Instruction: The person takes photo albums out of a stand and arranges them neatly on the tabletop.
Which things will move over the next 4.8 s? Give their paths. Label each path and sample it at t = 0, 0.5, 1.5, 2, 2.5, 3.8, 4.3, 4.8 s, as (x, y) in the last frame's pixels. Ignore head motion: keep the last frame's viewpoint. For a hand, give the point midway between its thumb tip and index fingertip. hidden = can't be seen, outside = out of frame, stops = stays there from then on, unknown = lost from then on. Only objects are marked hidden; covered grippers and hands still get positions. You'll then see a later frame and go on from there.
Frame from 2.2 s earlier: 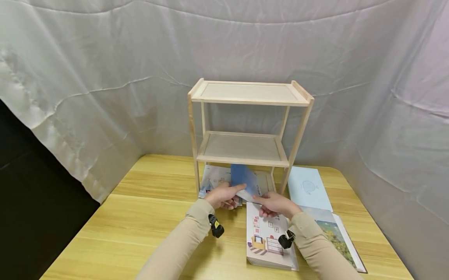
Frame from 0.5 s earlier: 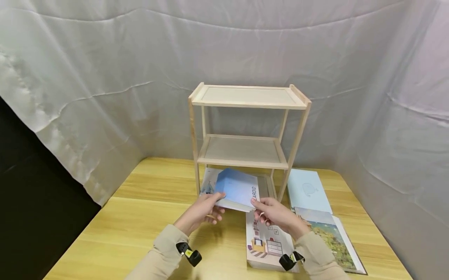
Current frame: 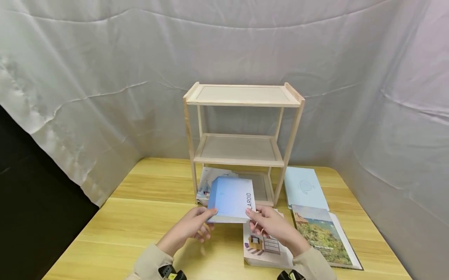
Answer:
blue Polaroid photo album: (232, 199) (224, 209) (216, 224) (214, 229) (213, 232) stops
left hand: (217, 213) (207, 223) (199, 239) (195, 247) (194, 248) (191, 250) stops
right hand: (249, 217) (242, 228) (232, 246) (230, 247) (229, 249) (223, 251) (223, 251) (232, 258)

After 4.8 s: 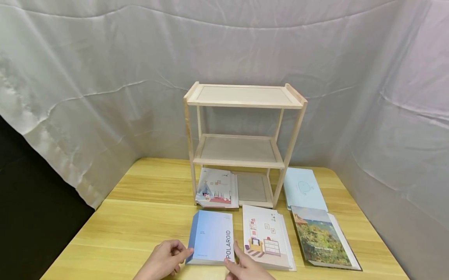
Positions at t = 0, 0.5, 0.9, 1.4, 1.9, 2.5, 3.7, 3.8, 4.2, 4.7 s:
left hand: (191, 253) (191, 251) (191, 249) (191, 244) (191, 235) (193, 218) (198, 202) stops
right hand: (232, 261) (231, 254) (229, 249) (234, 241) (237, 231) (244, 216) (244, 200) (243, 200) (241, 202) (238, 203)

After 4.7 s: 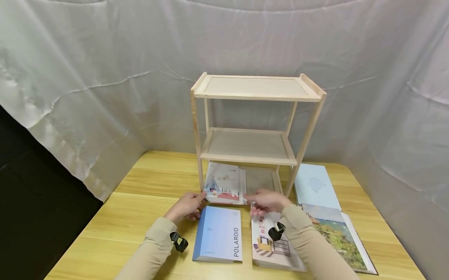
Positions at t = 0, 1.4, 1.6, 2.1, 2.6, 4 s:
white album with teepee illustration: (224, 183) (227, 182) (227, 182) (228, 183) (229, 186) (228, 198)
left hand: (208, 197) (212, 194) (213, 194) (215, 194) (218, 196) (212, 217)
right hand: (246, 200) (244, 197) (243, 198) (244, 197) (246, 201) (249, 225)

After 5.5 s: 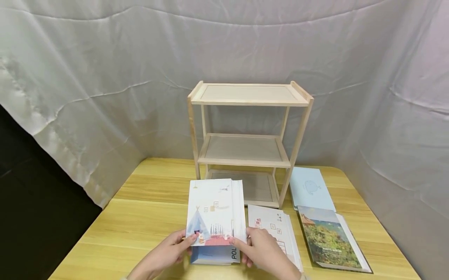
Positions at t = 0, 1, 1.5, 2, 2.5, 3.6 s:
white album with teepee illustration: (216, 213) (187, 219) (172, 221) (164, 221) (161, 219) (172, 193)
left hand: (200, 237) (178, 239) (165, 239) (157, 237) (154, 232) (164, 205)
right hand: (237, 246) (209, 251) (194, 247) (188, 243) (185, 246) (208, 245)

